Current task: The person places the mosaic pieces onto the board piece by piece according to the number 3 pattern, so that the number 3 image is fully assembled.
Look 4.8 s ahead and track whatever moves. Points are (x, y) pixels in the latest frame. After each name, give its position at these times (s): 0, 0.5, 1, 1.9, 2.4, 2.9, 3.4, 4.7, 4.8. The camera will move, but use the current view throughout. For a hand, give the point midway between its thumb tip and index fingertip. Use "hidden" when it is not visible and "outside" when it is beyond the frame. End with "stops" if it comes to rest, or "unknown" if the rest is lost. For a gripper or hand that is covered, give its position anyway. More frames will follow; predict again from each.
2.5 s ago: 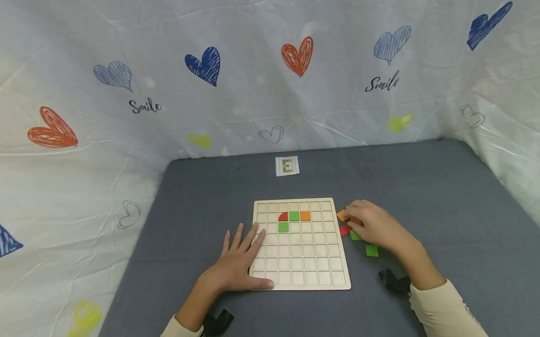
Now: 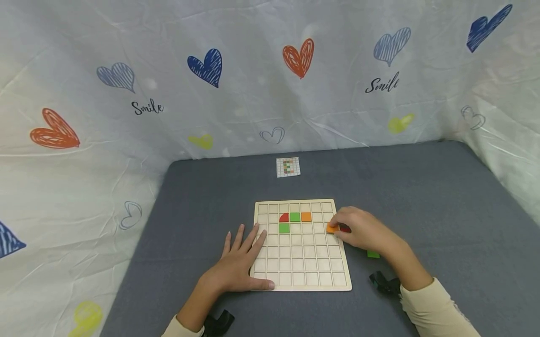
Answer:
orange square tile: (332, 229) (322, 229) (310, 229) (290, 238) (286, 240) stops
right hand: (331, 232) (320, 232) (308, 232) (289, 239) (287, 243) (284, 243) (284, 245) (350, 249) (356, 250)

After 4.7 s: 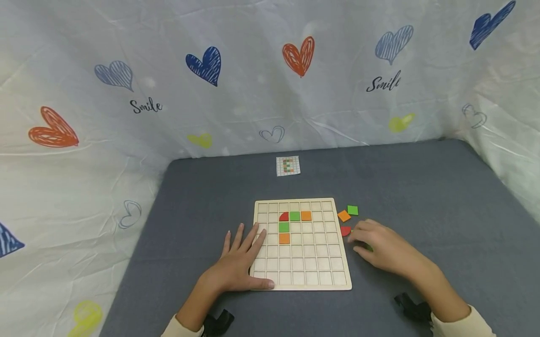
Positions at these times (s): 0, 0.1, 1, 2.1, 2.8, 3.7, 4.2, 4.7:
green square tile: (373, 251) (373, 251) (373, 252) (357, 246) (344, 243) (326, 241) (315, 241) (306, 240)
right hand: (350, 248) (356, 250) (370, 256) (353, 248) (342, 247) (324, 244) (312, 244) (303, 243)

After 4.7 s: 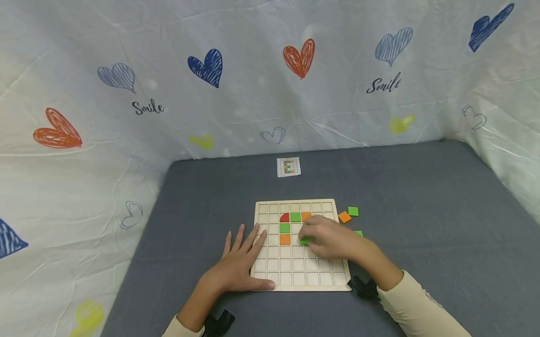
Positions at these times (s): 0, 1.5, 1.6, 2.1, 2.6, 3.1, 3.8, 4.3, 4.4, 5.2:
right hand: (303, 243) (296, 243) (296, 243) (295, 242) (296, 244) (297, 245) (317, 242) (341, 241) (346, 241) (352, 242)

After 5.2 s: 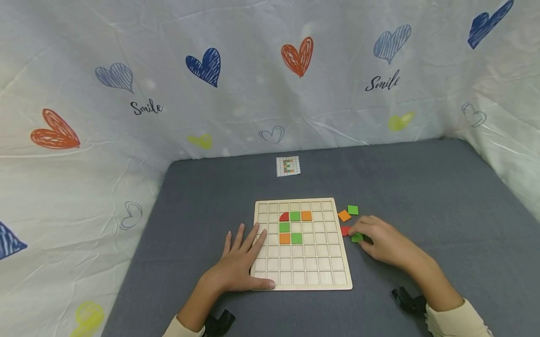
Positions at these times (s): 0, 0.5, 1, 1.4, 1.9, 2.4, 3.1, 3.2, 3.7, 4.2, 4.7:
green square tile: (357, 238) (349, 239) (338, 240) (330, 240) (319, 243) (305, 249) (295, 251) (294, 251) (288, 253) (285, 255) (284, 256)
right hand: (352, 241) (344, 241) (333, 242) (327, 241) (314, 247) (301, 252) (293, 254) (292, 254) (286, 255) (284, 257) (281, 258)

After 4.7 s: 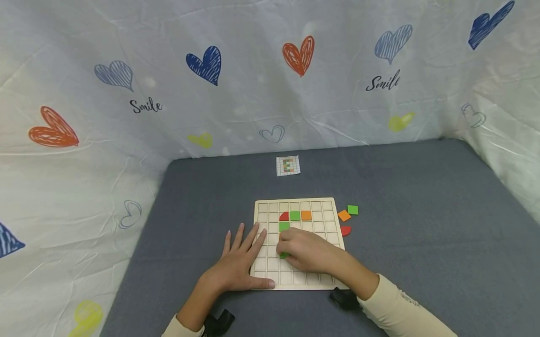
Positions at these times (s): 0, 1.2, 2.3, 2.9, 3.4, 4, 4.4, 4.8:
right hand: (281, 258) (282, 256) (337, 236) (349, 236) (350, 240) (350, 238) (354, 239) (342, 242)

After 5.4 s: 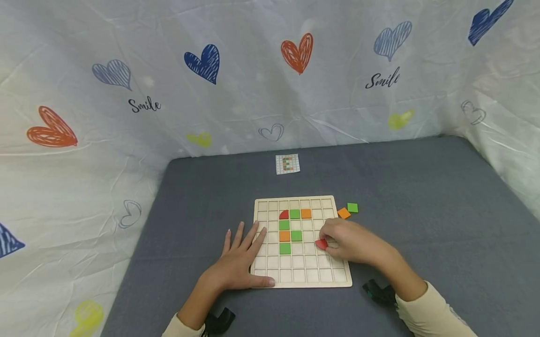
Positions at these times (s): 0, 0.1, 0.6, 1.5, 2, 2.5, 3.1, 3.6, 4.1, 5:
red quarter-circle tile: (321, 244) (317, 246) (303, 253) (290, 262) stops
green square tile: (353, 207) (353, 207) (353, 207) (353, 207) (353, 207) (353, 207) (353, 207) (353, 207) (352, 208) (340, 217)
right hand: (324, 246) (320, 248) (307, 255) (296, 263) (292, 263) (289, 263) (293, 265) (319, 233) (347, 210) (336, 218)

